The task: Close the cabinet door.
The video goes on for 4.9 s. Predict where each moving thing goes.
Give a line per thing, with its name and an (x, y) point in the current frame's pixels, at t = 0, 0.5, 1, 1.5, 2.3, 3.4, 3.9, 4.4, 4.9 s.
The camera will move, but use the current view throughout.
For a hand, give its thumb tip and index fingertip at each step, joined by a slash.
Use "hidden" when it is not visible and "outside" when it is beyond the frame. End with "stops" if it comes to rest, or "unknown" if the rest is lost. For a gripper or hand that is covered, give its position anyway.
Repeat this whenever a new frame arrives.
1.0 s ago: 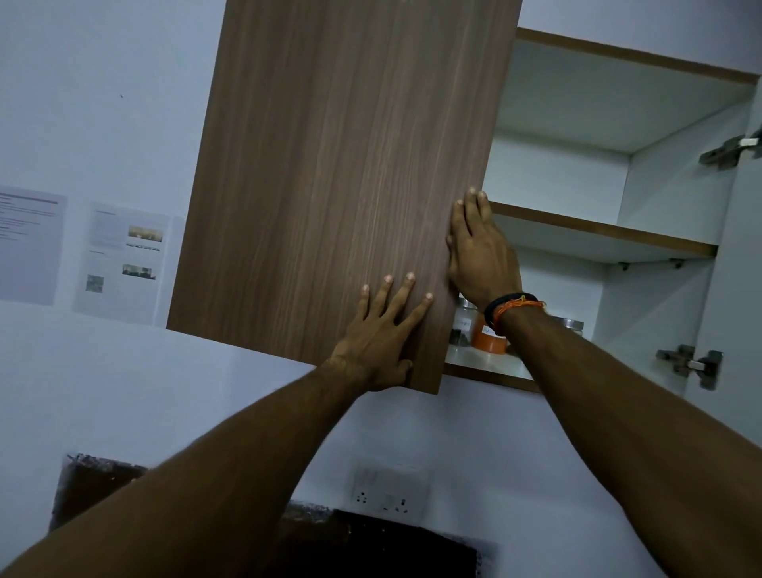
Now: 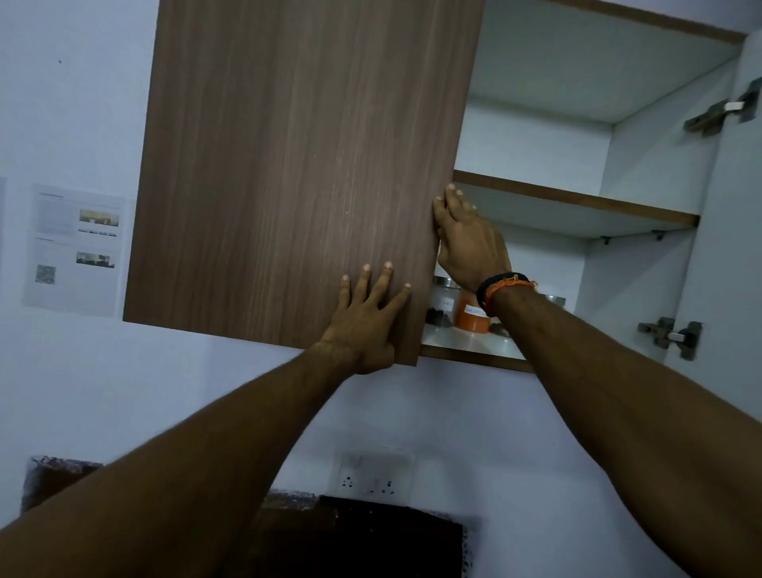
right-hinged brown cabinet door with white inner face: (730, 244) (730, 244) (730, 244) outside outside (627, 196) (586, 206) (565, 217) (565, 223)
left hand: (397, 347)/(409, 278) (551, 379)/(576, 316) outside outside outside (481, 367)/(503, 282) (436, 350)/(456, 284) (420, 348)/(442, 289) (422, 348)/(442, 288)
right hand: (443, 233)/(441, 196) (647, 250)/(629, 217) outside outside outside (480, 203)/(522, 133) (449, 222)/(483, 171) (441, 228)/(471, 186) (441, 230)/(469, 189)

